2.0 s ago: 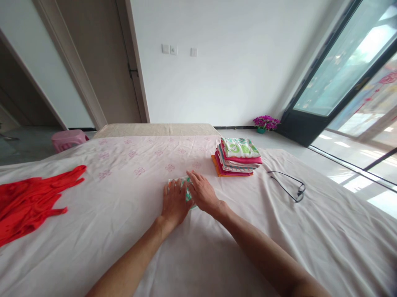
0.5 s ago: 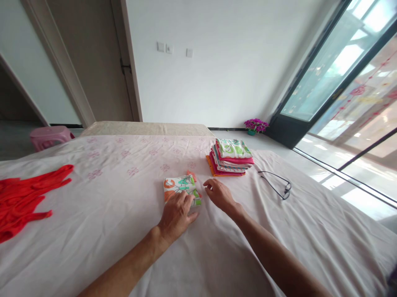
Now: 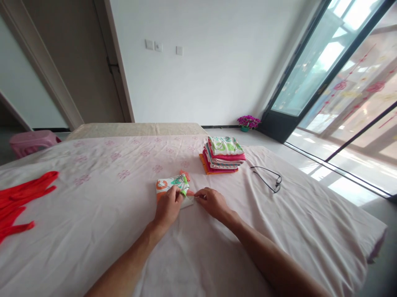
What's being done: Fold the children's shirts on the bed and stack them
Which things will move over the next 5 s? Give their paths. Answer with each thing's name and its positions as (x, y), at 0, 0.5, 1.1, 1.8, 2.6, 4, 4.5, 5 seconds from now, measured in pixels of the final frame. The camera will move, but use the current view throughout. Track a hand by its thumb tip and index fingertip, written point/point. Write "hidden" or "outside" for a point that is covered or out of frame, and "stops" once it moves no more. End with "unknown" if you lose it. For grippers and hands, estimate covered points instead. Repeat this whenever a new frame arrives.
left hand: (180, 194)/(181, 195) (178, 194)/(178, 196) (178, 194)/(178, 196) (178, 193)/(178, 195) (178, 193)/(177, 194) (171, 194)/(174, 182) (150, 201)/(150, 187) (141, 202)/(142, 190)
right hand: (200, 198)/(196, 196) (200, 198)/(195, 197) (194, 201)/(188, 197) (187, 197)/(187, 196) (184, 196)/(185, 197) (177, 197)/(175, 182) (193, 187)/(191, 180) (178, 187)/(185, 189)

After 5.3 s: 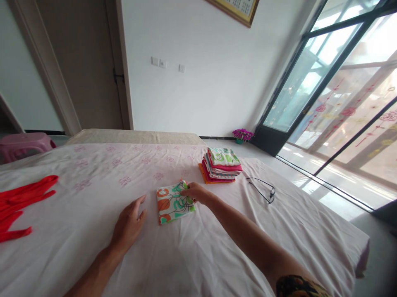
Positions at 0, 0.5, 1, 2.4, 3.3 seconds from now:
white shirt with green and orange print: (175, 202) (175, 202) (186, 183) (225, 153) (223, 154)
left hand: (144, 209)/(145, 198) (144, 209)/(147, 198) (145, 210)/(148, 201) (148, 211)/(152, 205) (148, 212)/(154, 205)
right hand: (180, 195)/(182, 196) (181, 192)/(180, 194) (193, 176)/(192, 174) (229, 161)/(231, 159) (212, 153)/(213, 150)

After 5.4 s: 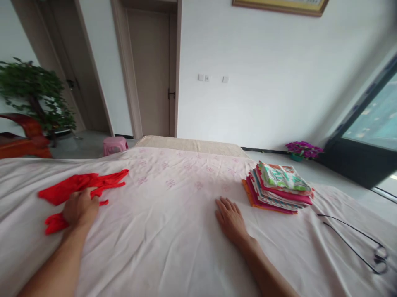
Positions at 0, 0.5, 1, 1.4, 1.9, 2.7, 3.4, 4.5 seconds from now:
red children's T-shirt: (79, 188) (175, 207) (185, 209) (185, 211) (183, 213) (180, 203) (178, 220) (182, 217)
left hand: (98, 194)/(95, 191) (163, 194)/(170, 186) (156, 204)/(157, 200) (145, 194)/(145, 194) (156, 202)/(154, 195) (142, 178)/(144, 177) (148, 214)/(144, 212) (146, 192)/(145, 188)
right hand: (218, 212)/(217, 201) (219, 211)/(215, 203) (218, 210)/(214, 204) (217, 212)/(213, 205) (208, 209)/(207, 208) (237, 163)/(237, 164) (209, 206)/(210, 193) (194, 190)/(196, 192)

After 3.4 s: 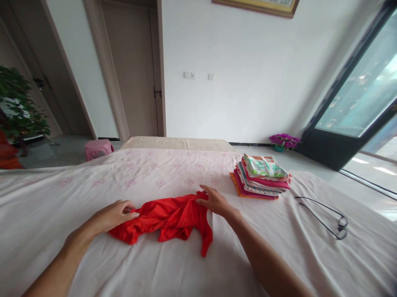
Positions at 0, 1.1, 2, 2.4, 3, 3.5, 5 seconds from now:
red children's T-shirt: (169, 217) (171, 213) (168, 206) (168, 219) (164, 219) (164, 219) (157, 191)
left hand: (137, 215)/(133, 214) (132, 193)/(131, 189) (128, 188)/(128, 185) (126, 191)/(128, 187) (122, 190)/(124, 187) (121, 192)/(123, 187) (130, 166)/(133, 164)
right hand: (199, 200)/(199, 188) (182, 186)/(184, 188) (203, 172)/(203, 171) (190, 204)/(186, 196) unknown

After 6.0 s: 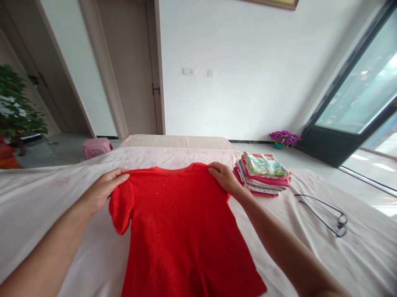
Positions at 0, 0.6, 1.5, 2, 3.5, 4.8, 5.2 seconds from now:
red children's T-shirt: (180, 227) (179, 233) (179, 232) (179, 220) (177, 221) (175, 223) (174, 214)
right hand: (209, 168)/(206, 171) (198, 181)/(199, 188) (192, 188)/(191, 186) (196, 169)/(195, 167) (219, 259)/(205, 259) (194, 169)/(195, 169) (189, 174)/(189, 168)

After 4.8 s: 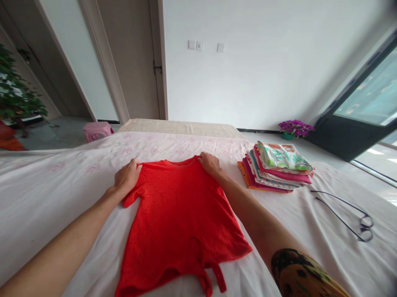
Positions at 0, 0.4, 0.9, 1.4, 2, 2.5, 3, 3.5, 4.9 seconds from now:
red children's T-shirt: (178, 214) (176, 206) (177, 204) (176, 206) stops
right hand: (199, 158)/(200, 158) (194, 164)/(194, 157) (201, 198)/(201, 182) (211, 211)/(210, 193) (214, 210)/(211, 195) (195, 237)/(207, 243) (197, 237)/(197, 253) (192, 246)/(179, 237) (180, 258)/(171, 251)

